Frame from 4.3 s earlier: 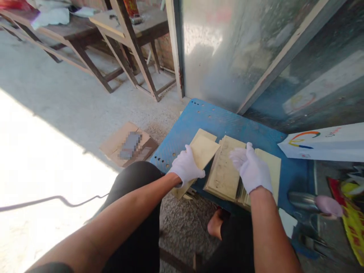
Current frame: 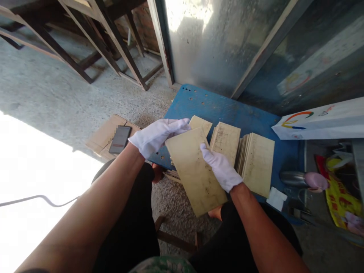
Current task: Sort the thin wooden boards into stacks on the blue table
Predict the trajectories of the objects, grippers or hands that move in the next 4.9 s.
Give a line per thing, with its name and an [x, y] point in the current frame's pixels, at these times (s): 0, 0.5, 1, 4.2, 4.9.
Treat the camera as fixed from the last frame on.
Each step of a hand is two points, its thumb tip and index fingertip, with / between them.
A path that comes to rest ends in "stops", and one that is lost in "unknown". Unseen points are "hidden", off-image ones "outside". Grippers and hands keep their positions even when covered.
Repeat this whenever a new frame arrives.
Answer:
thin pale wooden board: [196, 171] [197, 143] [192, 139] [186, 145] [186, 145]
left hand: [190, 124]/[191, 134] [192, 133]/[193, 136] unknown
right hand: [203, 146]/[193, 153] [215, 126]/[206, 136] [206, 127]/[202, 136] unknown

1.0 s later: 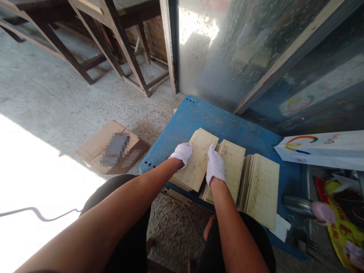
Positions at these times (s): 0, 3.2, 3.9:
thin pale wooden board: [197, 159] [191, 166] [191, 166]

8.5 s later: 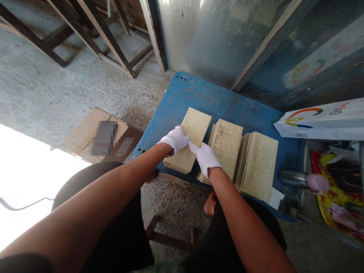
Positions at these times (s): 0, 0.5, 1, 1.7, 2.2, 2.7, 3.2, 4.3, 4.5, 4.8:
thin pale wooden board: hidden hidden [174, 183] [173, 182] [174, 183] [181, 188] [168, 195] [186, 141] stops

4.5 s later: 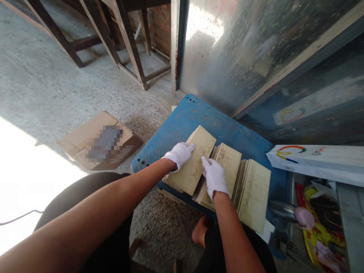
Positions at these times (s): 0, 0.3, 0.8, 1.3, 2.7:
left hand: [194, 145]/[192, 152] [195, 147]/[192, 152] [193, 149]/[185, 149] [192, 148]/[185, 149] [197, 149]/[194, 146]

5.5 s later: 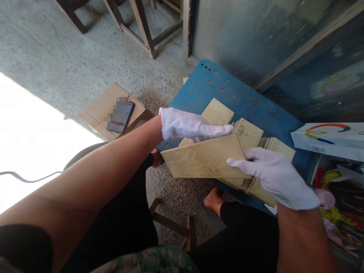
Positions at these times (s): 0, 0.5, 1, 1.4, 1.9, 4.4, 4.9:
thin pale wooden board: [206, 158] [209, 140] [206, 132] [207, 132] [208, 131] hidden hidden
right hand: [228, 160]/[232, 163] [260, 125]/[247, 129] [221, 129]/[217, 134] [220, 130]/[215, 135] [215, 131]/[214, 136] [244, 119]/[235, 128] [222, 125]/[219, 128]

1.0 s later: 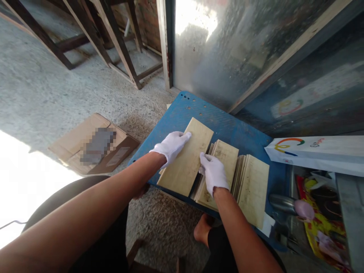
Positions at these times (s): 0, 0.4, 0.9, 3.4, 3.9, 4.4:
right hand: [200, 153]/[198, 158] [200, 154]/[198, 159] [195, 155]/[196, 159] [217, 144]/[212, 151] [200, 149]/[199, 152] [196, 154]/[197, 156]

